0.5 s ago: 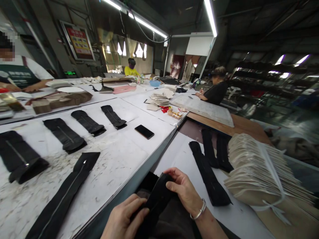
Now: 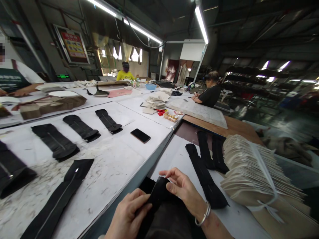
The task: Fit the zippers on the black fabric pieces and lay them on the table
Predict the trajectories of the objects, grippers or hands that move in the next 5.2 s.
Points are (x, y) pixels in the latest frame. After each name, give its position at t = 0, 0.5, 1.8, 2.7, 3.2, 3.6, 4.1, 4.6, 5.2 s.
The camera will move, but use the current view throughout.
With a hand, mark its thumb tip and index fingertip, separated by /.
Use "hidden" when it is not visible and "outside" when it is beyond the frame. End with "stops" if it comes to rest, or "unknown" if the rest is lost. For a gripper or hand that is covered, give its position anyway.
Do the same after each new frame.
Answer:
black zippered fabric piece: (154, 204) (156, 207) (157, 209) (158, 210) (162, 213) (166, 214) (162, 214) (147, 202) (143, 199)
left hand: (150, 203)/(154, 209) (153, 203)/(157, 209) (156, 203)/(162, 206) (156, 207)/(160, 196) (167, 195)/(165, 201) (170, 193)/(166, 202) (173, 193)/(162, 196) (153, 176)/(146, 176) (148, 176)/(138, 182)
right hand: (166, 183)/(167, 179) (167, 190)/(170, 188) (170, 198)/(166, 194) (170, 184)/(169, 187) (171, 187)/(169, 189) (171, 190)/(170, 190) (167, 187)/(168, 185) (160, 179)/(161, 181) (158, 172)/(157, 179)

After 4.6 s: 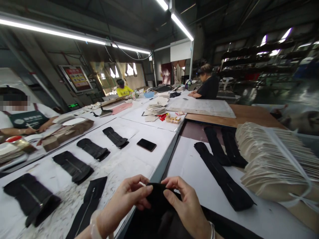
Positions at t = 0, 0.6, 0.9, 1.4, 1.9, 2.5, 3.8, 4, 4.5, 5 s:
black zippered fabric piece: (155, 214) (150, 211) (148, 212) (138, 210) (149, 187) (172, 212) (160, 226) (159, 227) stops
left hand: (155, 186)/(151, 187) (150, 188)/(143, 194) (149, 188)/(143, 194) (146, 175)/(142, 179) (119, 164)/(124, 153) (146, 202)/(145, 196) (158, 220)/(157, 221) (158, 221)/(156, 223) (159, 220)/(156, 223) (157, 224)/(158, 226)
right hand: (164, 188)/(166, 190) (162, 181)/(163, 188) (161, 183)/(163, 190) (163, 192)/(154, 170) (158, 193)/(163, 200) (181, 218)/(183, 226) (167, 219)/(167, 219) (166, 221)/(166, 220) (165, 222)/(168, 224) (164, 223)/(167, 223)

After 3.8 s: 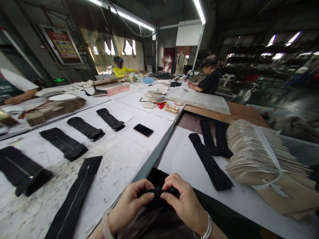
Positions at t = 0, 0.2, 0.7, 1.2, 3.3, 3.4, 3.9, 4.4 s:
black zippered fabric piece: (158, 198) (157, 198) (157, 199) (155, 200) (157, 223) (162, 223) (170, 209) (174, 209)
left hand: (156, 193)/(154, 194) (156, 194)/(153, 196) (156, 194)/(154, 196) (155, 196)/(155, 198) (155, 229)/(157, 211) (162, 218)/(164, 209) (165, 204)/(164, 211) (168, 202)/(165, 210)
right hand: (164, 193)/(164, 193) (163, 194)/(163, 194) (162, 195)/(165, 197) (161, 196)/(164, 196) (164, 212)/(165, 206) (163, 210)/(164, 204) (171, 187)/(171, 183) (170, 185)/(173, 185)

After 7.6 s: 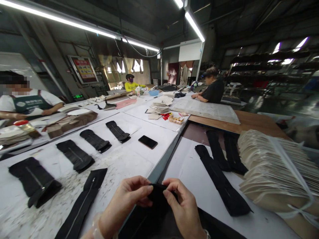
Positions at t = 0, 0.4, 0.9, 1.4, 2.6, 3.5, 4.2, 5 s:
black zippered fabric piece: (155, 212) (153, 215) (150, 210) (157, 181) (155, 230) (149, 219) (145, 226) (149, 227)
left hand: (156, 186)/(152, 189) (153, 191)/(149, 194) (150, 178)/(147, 182) (137, 160)/(138, 141) (152, 201)/(150, 202) (144, 194)/(150, 177) (150, 204)/(148, 200) (153, 205)/(145, 210)
right hand: (165, 191)/(167, 195) (162, 186)/(165, 193) (167, 201)/(162, 176) (163, 187)/(165, 196) (156, 217)/(160, 226) (156, 198)/(163, 215) (158, 207)/(149, 204) (158, 195)/(156, 201)

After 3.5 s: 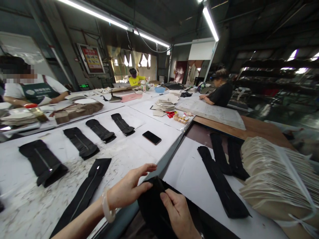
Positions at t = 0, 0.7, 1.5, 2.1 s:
black zippered fabric piece: (156, 209) (154, 216) (158, 216) (159, 219)
left hand: (152, 186)/(157, 170) (159, 196)/(155, 192) (162, 196)/(153, 200) (159, 198)/(155, 203)
right hand: (162, 191)/(167, 208) (166, 200)/(158, 195) (166, 188)/(165, 193) (158, 192)/(161, 190)

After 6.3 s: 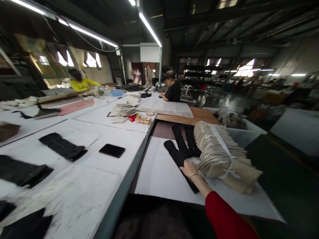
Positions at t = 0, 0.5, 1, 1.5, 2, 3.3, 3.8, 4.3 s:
black zippered fabric piece: (182, 165) (183, 165) (176, 174) (137, 200) outside outside (129, 238) outside
right hand: (181, 166)/(184, 164) (181, 162)/(184, 159) (175, 158)/(173, 159) (140, 222)/(132, 204) (141, 210)/(140, 191) (131, 219)/(132, 226) (143, 210)/(133, 216) (137, 207)/(134, 217)

